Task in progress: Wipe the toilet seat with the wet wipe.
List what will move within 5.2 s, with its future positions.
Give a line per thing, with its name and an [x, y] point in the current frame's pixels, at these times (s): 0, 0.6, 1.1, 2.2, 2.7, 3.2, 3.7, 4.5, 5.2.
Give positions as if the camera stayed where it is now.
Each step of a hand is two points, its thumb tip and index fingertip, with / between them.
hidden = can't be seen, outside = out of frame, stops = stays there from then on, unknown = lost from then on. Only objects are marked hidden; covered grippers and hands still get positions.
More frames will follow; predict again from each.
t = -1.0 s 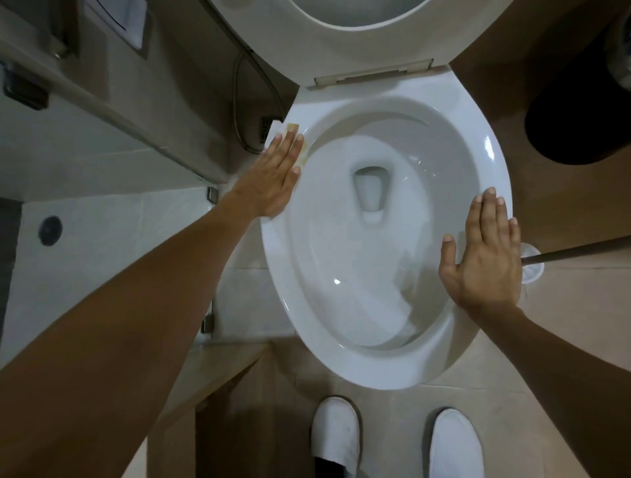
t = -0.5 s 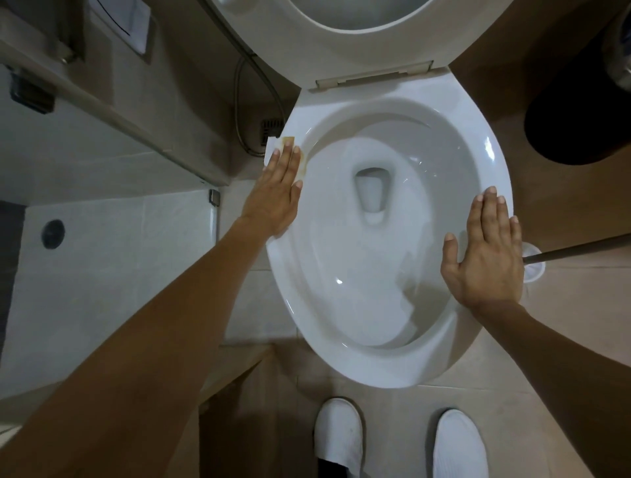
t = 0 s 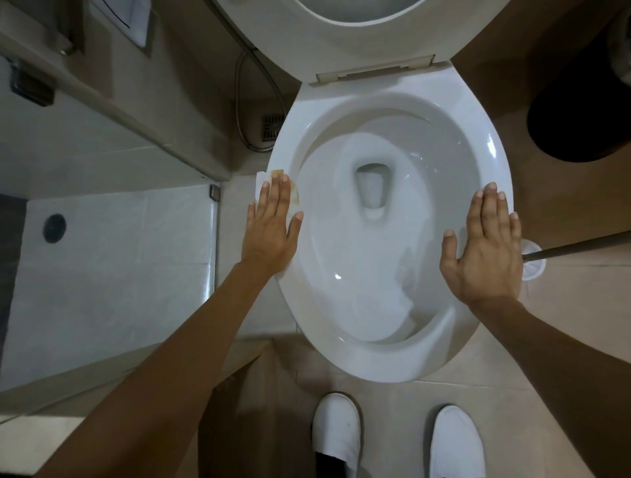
stained white wet wipe: [277, 182] [285, 200] [249, 181] hidden hidden hidden hidden [316, 234] [359, 366]
white toilet seat with lid: [363, 32] [363, 32] [363, 32] [363, 32] [363, 32] outside outside [387, 146] [383, 179]
left hand: [297, 211]/[281, 177] [281, 218]/[267, 188] [234, 189]/[229, 158] unknown
right hand: [451, 231]/[483, 193] [449, 233]/[482, 194] [458, 218]/[488, 172] unknown

